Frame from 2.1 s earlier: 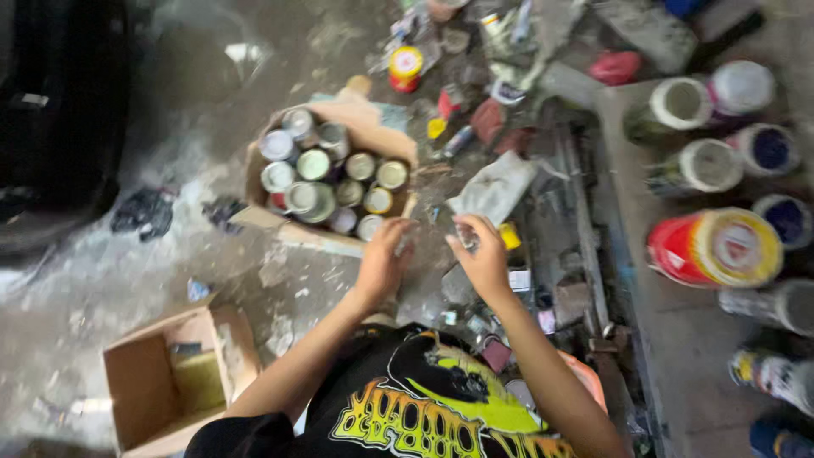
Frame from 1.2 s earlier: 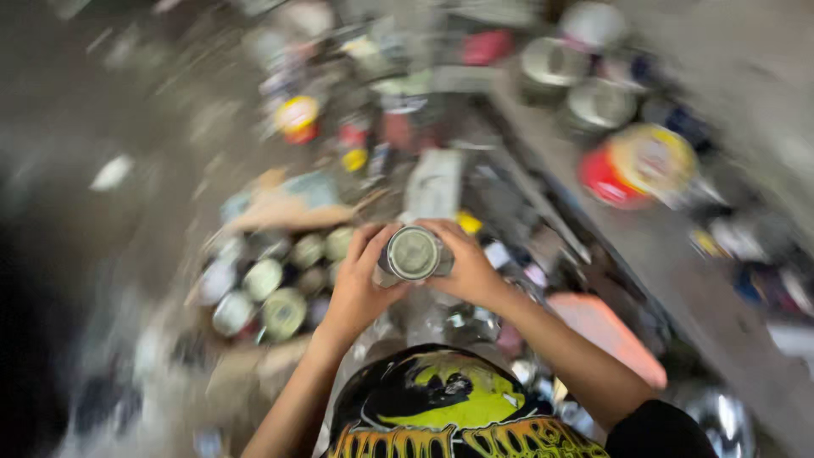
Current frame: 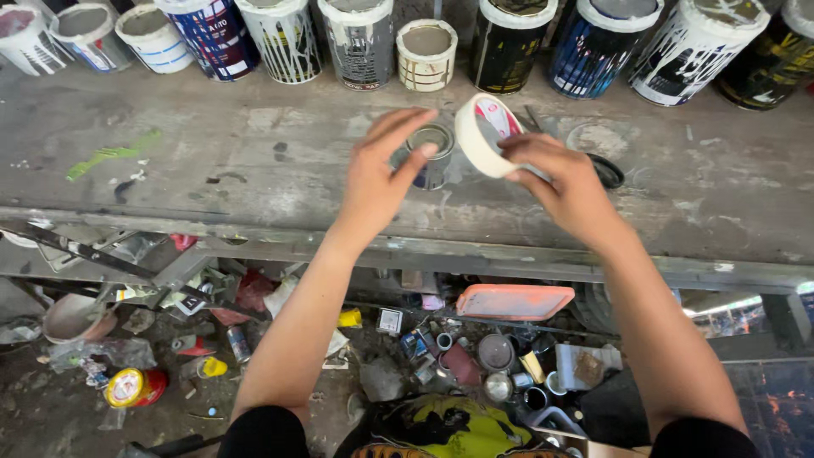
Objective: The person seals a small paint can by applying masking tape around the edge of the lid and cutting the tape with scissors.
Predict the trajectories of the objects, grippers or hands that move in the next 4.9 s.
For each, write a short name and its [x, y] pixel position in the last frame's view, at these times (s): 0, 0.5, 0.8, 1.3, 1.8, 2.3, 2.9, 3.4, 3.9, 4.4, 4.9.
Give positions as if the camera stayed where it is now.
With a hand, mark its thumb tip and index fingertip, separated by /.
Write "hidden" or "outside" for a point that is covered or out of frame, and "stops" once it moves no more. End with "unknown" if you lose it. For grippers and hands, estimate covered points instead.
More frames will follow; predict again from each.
small purple paint can: [429, 155] [429, 155] [429, 155] [429, 155] [429, 155] [429, 155] [429, 155] [462, 141] [456, 155] [458, 152] [440, 139]
roll of masking tape: [491, 135] [501, 158] [505, 166] [527, 144] [532, 137] [530, 134] [529, 130] [525, 133] [516, 129] [520, 139] [498, 145]
left hand: [432, 152]/[432, 113] [465, 173]/[463, 155] [467, 170]/[459, 157] [470, 154]/[453, 144] [442, 144]/[435, 129] [445, 145]/[435, 134] [439, 150]/[438, 119] [458, 162]/[453, 77] [442, 169]/[457, 94] [441, 176]/[405, 142] [456, 163]/[416, 115]
right hand: [510, 181]/[509, 163] [519, 208]/[515, 188] [520, 215]/[516, 193] [501, 178]/[515, 160] [496, 151]/[518, 147] [493, 142]/[512, 141] [491, 148]/[513, 154] [486, 151]/[511, 155] [484, 152]/[499, 153] [485, 152]/[501, 157] [463, 170]/[479, 159]

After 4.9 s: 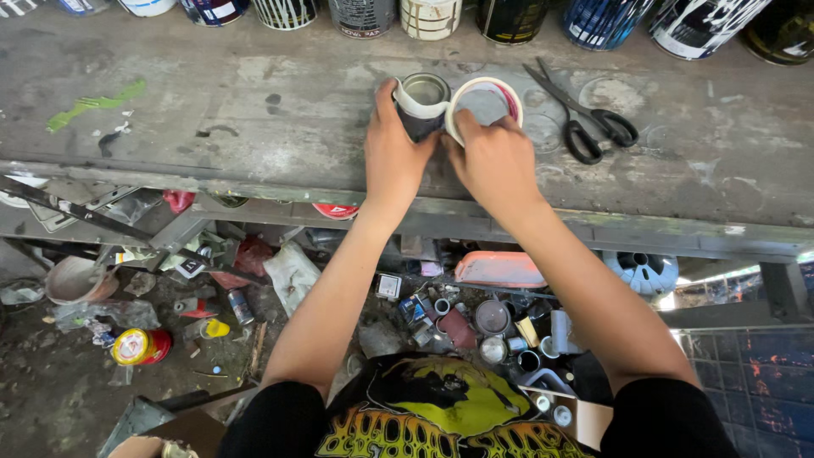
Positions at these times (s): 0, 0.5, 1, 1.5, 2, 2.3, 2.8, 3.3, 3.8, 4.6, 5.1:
small purple paint can: [421, 107] [414, 104] [419, 123] [420, 110] [411, 113] [406, 110] [412, 106] [408, 106] [401, 107] [407, 117] [411, 125]
roll of masking tape: [483, 112] [475, 109] [482, 91] [487, 95] [484, 81] [472, 79] [479, 93] [475, 75] [480, 74] [458, 68] [462, 78]
left hand: [439, 134]/[393, 80] [437, 127]/[407, 89] [419, 153]/[424, 104] [445, 130]/[379, 66] [410, 134]/[393, 52] [411, 136]/[395, 49] [429, 125]/[388, 33] [424, 133]/[405, 42] [417, 136]/[405, 20] [405, 148]/[416, 47] [406, 156]/[423, 65]
right hand: [446, 141]/[463, 129] [454, 150]/[465, 140] [452, 124]/[466, 114] [462, 132]/[471, 116] [451, 120]/[470, 111] [438, 115]/[457, 106] [465, 134]/[477, 124] [443, 106]/[465, 98] [465, 112]/[481, 103] [441, 113]/[456, 97] [450, 120]/[459, 101]

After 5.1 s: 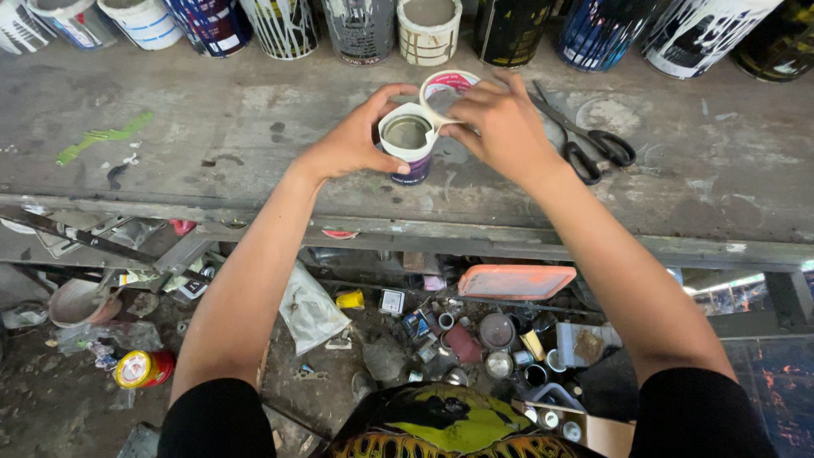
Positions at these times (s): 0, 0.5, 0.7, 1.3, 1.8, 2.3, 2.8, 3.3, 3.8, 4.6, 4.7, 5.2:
small purple paint can: [407, 144] [410, 144] [414, 147] [418, 148] [423, 147] [425, 148] [424, 148] [413, 153] [411, 152] [424, 160] [423, 162] [415, 159]
roll of masking tape: [453, 98] [453, 90] [455, 90] [461, 90] [464, 91] [460, 87] [448, 84] [441, 91] [514, 124] [488, 132] stops
black-handled scissors: [582, 136] [582, 136] [584, 129] [654, 86] [556, 82] [515, 83] [582, 91] [561, 129] [544, 131] stops
left hand: [404, 174]/[415, 88] [407, 181]/[436, 84] [409, 184]/[440, 87] [412, 185]/[445, 86] [417, 184]/[452, 84] [418, 186]/[454, 86] [416, 186]/[451, 83] [407, 190]/[439, 91] [393, 187]/[400, 75] [419, 198]/[411, 90] [416, 197]/[415, 94] [407, 198]/[404, 102]
right hand: [444, 138]/[451, 120] [463, 151]/[468, 103] [583, 146]/[624, 107] [679, 139]/[710, 78] [625, 99]/[598, 38] [594, 119]/[575, 61] [666, 125]/[705, 48] [561, 143]/[577, 94] [509, 158]/[514, 126] [446, 177]/[441, 159] [446, 171]/[438, 158] [431, 190]/[425, 171]

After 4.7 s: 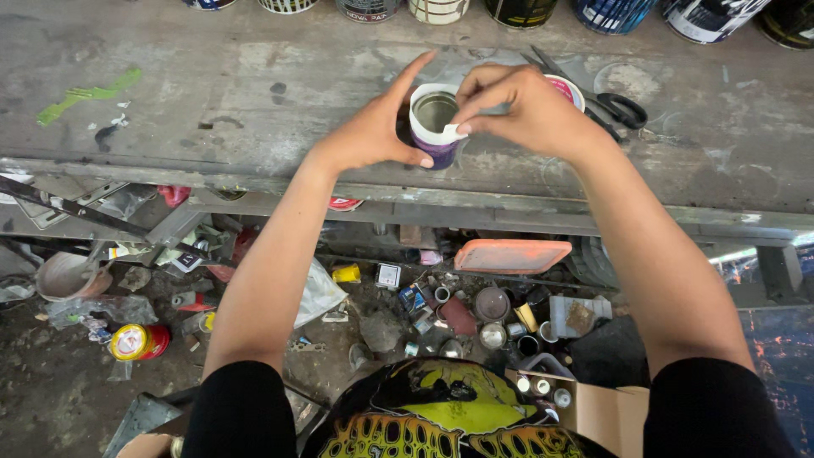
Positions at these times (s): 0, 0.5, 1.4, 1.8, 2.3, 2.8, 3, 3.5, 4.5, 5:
small purple paint can: [436, 127] [427, 124] [434, 122] [434, 117] [427, 117] [431, 120] [436, 113] [422, 114] [424, 106] [415, 109]
left hand: [426, 166]/[430, 48] [417, 166]/[418, 57] [443, 176]/[399, 97] [425, 155]/[420, 133] [429, 156]/[427, 130] [428, 157]/[431, 132] [414, 146]/[422, 119] [427, 150]/[423, 126] [423, 143]/[423, 114] [402, 134]/[404, 106]
right hand: [462, 138]/[455, 123] [445, 158]/[441, 138] [448, 148]/[440, 125] [454, 144]/[461, 132] [447, 146]/[449, 133] [458, 148]/[447, 123] [442, 143]/[436, 122] [449, 150]/[444, 127] [438, 142]/[438, 117] [447, 139]/[445, 125]

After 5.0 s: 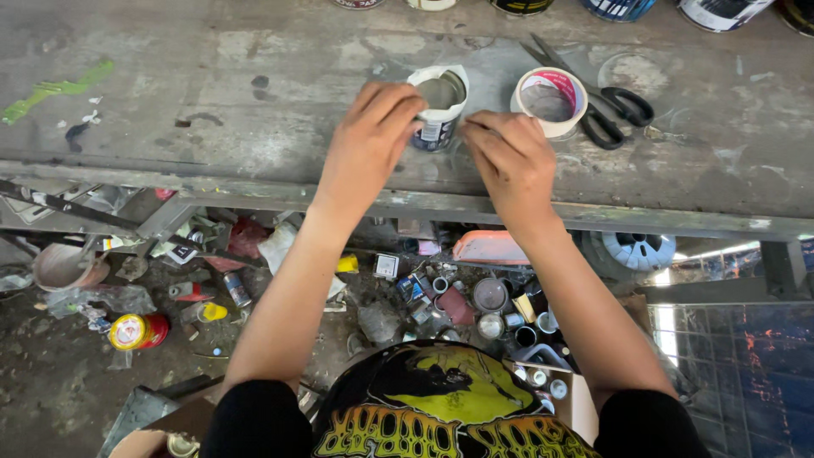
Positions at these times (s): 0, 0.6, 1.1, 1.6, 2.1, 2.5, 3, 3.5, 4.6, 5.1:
left hand: [419, 133]/[423, 104] [439, 143]/[443, 113] [435, 142]/[441, 120] [438, 140]/[439, 107] [444, 135]/[444, 111] [439, 143]/[445, 121] [417, 139]/[425, 118] [453, 127]/[451, 109] [436, 136]/[443, 113] [446, 133]/[446, 114]
right hand: [466, 140]/[466, 126] [456, 138]/[460, 119] [453, 140]/[456, 122] [456, 127]/[452, 106] [464, 135]/[465, 121] [461, 133]/[458, 115] [446, 137]/[441, 111] [472, 134]/[476, 119] [460, 132]/[456, 107] [472, 133]/[468, 114]

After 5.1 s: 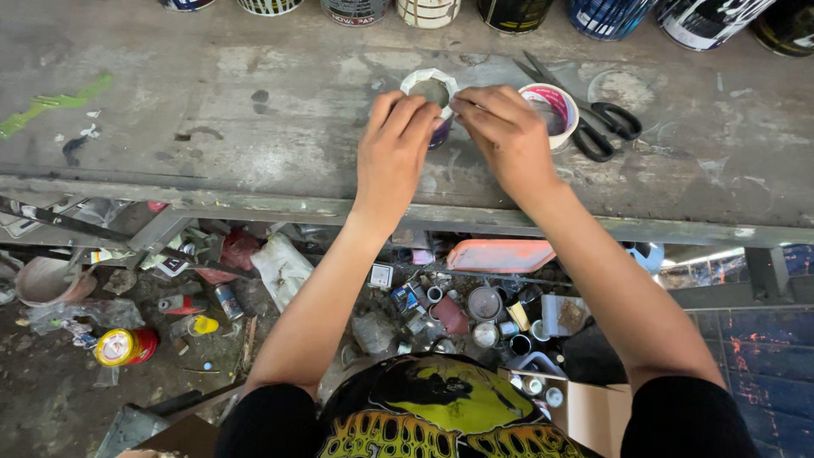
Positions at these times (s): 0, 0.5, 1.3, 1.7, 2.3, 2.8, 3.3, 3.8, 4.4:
small purple paint can: [430, 107] [437, 108] [431, 105] [435, 107] [454, 107] [727, 227] outside outside hidden
left hand: [436, 127]/[435, 108] [441, 130]/[446, 106] [421, 69]/[415, 65] [424, 76]/[414, 67] [432, 137]/[428, 75] [685, 256]/[708, 184] outside outside [412, 339]/[407, 320]
right hand: [461, 127]/[456, 108] [470, 118]/[454, 97] [450, 69]/[453, 64] [454, 71]/[458, 69] [473, 150]/[486, 74] [695, 264]/[763, 213] outside outside [444, 309]/[433, 292]

